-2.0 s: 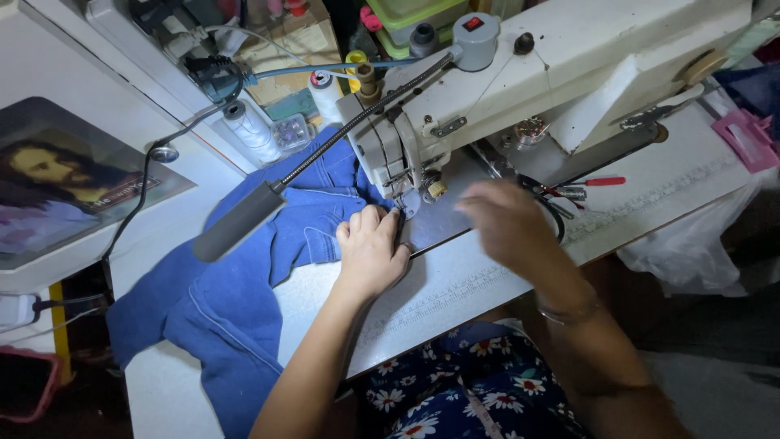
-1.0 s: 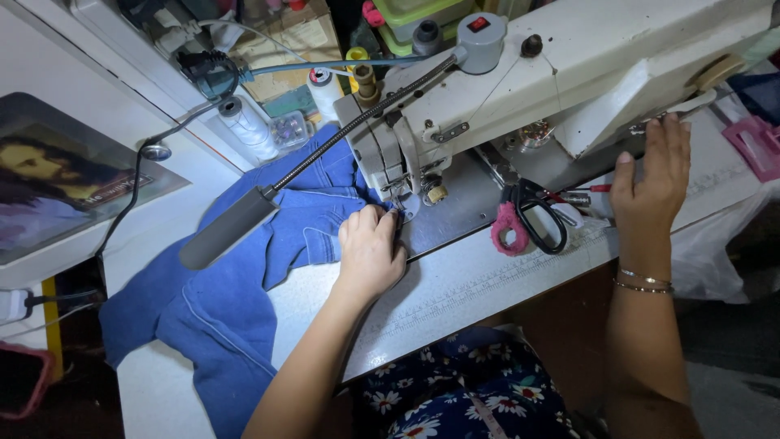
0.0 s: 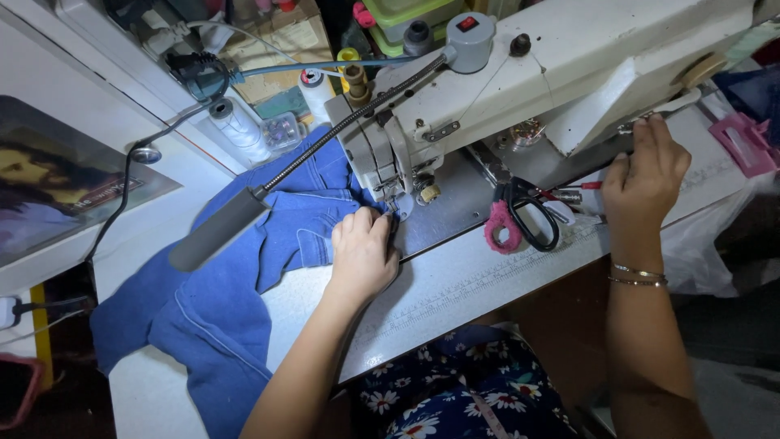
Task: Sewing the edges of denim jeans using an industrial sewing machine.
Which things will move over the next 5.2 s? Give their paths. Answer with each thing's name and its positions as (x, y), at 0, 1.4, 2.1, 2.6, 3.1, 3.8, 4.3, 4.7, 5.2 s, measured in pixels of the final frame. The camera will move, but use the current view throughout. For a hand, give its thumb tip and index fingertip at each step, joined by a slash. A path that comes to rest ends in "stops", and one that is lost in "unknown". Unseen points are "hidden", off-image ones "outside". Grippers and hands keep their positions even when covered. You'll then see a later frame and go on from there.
blue denim jeans: (224, 278) (222, 284) (222, 275) (223, 280) (229, 264) (232, 264) (232, 260) (235, 256) (236, 254)
red-handled small tool: (585, 185) (585, 185) (585, 185) (585, 185) (591, 187) (560, 158) (574, 163) stops
white paper label: (558, 213) (558, 213) (558, 213) (558, 213) (558, 213) (558, 213) (563, 214) (628, 172) (618, 165)
left hand: (390, 249)/(385, 224) (380, 232)/(382, 230) (374, 226)/(382, 217) (363, 252)/(365, 248) (373, 265)/(372, 256) (380, 264)/(396, 226) (379, 265)/(399, 223) (380, 265)/(398, 222) (376, 261)/(400, 215)
right hand: (630, 157)/(638, 124) outside unknown

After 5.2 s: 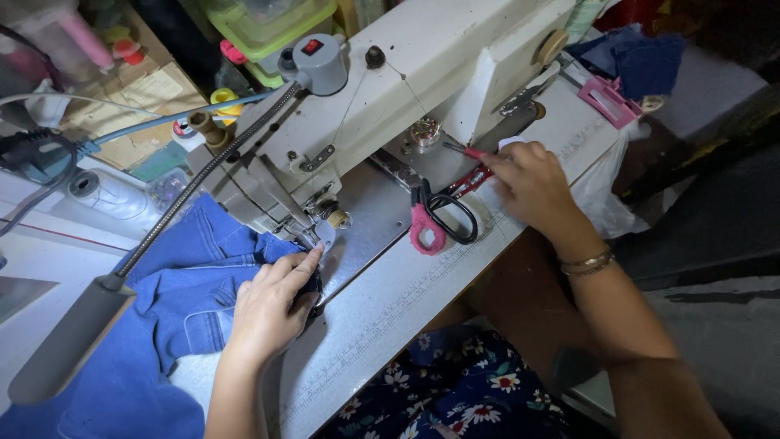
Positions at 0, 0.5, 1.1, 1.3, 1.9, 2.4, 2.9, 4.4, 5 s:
blue denim jeans: (136, 341) (138, 340) (139, 335) (139, 330) (144, 329) (139, 330) (132, 357) (115, 397) (115, 400)
red thread snips: (464, 183) (469, 183) (431, 173) (431, 173) (431, 173) (431, 173) (426, 177) (325, 292) (318, 296)
small metal seam guide: hidden hidden (480, 187) (490, 208) (548, 151) (533, 146) (531, 153) stops
left hand: (307, 299)/(320, 245) (307, 297)/(318, 245) (311, 297)/(317, 244) (310, 297)/(317, 244) (309, 300)/(316, 243) (310, 297)/(316, 243) (302, 300)/(299, 244) (291, 318)/(305, 296) (290, 322)/(308, 292)
right hand: (499, 181)/(484, 158) (491, 178)/(489, 172) (507, 211)/(483, 186) (510, 236)/(493, 211) (555, 156)/(554, 156) (551, 138)/(538, 136) (434, 187)/(432, 170) (331, 296)/(347, 296) (322, 300)/(337, 296)

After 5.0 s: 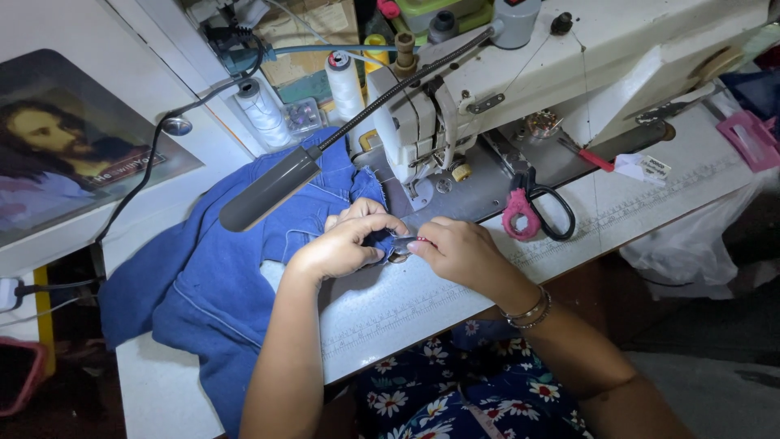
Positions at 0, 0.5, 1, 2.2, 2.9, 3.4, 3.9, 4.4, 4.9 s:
blue denim jeans: (232, 272) (231, 273) (230, 270) (234, 264) (233, 264) (231, 265) (233, 268) (239, 272) (239, 288)
red thread snips: (412, 241) (403, 234) (465, 187) hidden hidden (488, 197) stops
left hand: (381, 257)/(404, 235) (378, 259)/(386, 229) (374, 254)/(381, 229) (351, 218)/(347, 212) (358, 221)/(352, 218) (396, 222)/(396, 196) (419, 224)/(410, 197) (379, 261)/(362, 212) (351, 356)/(327, 324)
right hand: (415, 246)/(426, 248) (405, 239)/(425, 243) (463, 196)/(471, 186) (451, 185)/(462, 191) (425, 203)/(422, 188) (418, 208)/(413, 195) (444, 196)/(437, 184) (442, 191)/(441, 192) (404, 236)/(386, 217)

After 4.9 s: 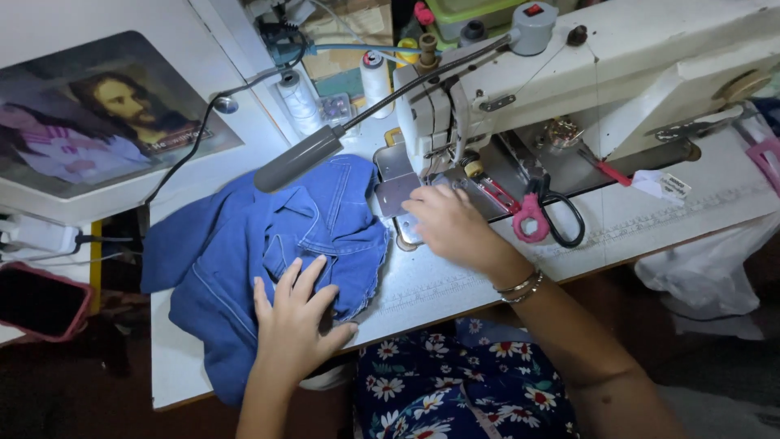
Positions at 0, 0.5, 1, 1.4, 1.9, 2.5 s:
red thread snips: (491, 191) (491, 191) (491, 191) (486, 189) (427, 219) (396, 212)
left hand: (355, 329)/(336, 297) (344, 311)/(331, 308) (406, 247)/(400, 240) (389, 218)/(379, 217) (382, 195)/(369, 202) (391, 189)/(374, 197)
right hand: (417, 226)/(402, 206) (419, 238)/(425, 246) (429, 239)/(430, 239) (487, 201)/(489, 189) (424, 223)/(426, 209) (388, 213)/(404, 217)

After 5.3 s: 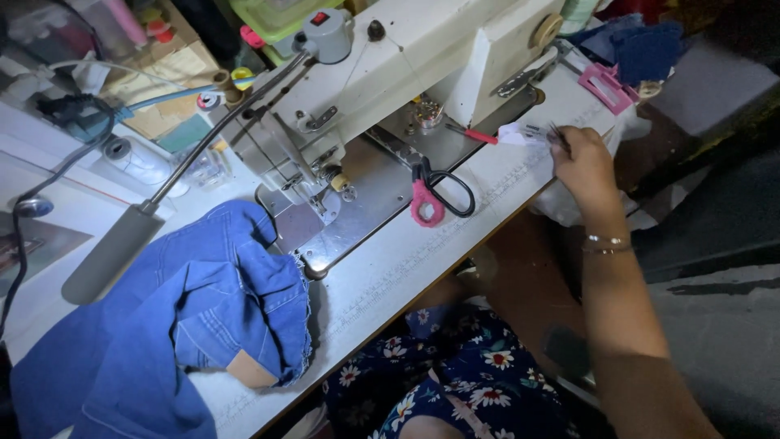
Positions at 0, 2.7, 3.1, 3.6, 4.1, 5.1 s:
blue denim jeans: (171, 323) (171, 323) (161, 354) (158, 355) (186, 354) (197, 343)
red thread snips: (559, 138) (401, 186) (426, 172) stops
pink and black handled scissors: (425, 179) (439, 166) (447, 156) stops
right hand: (555, 146)/(558, 131) (398, 192)/(396, 175) (368, 221)/(365, 200) (275, 303)/(250, 272) (272, 245)/(257, 251) (276, 323)/(254, 307)

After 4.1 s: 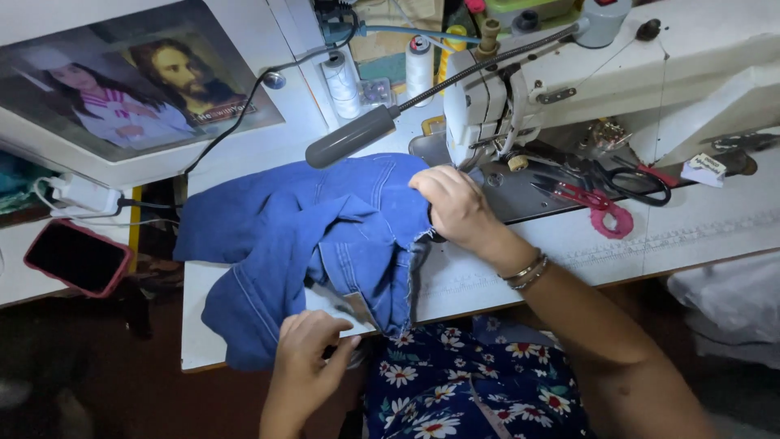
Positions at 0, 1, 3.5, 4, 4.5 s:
blue denim jeans: (311, 244) (316, 239) (386, 261) stops
left hand: (352, 334)/(348, 334) (360, 175)/(364, 169) (402, 183)/(411, 173) (417, 171)/(416, 172) (420, 158)/(419, 163)
right hand: (427, 187)/(412, 186) (404, 254)/(386, 233) unknown

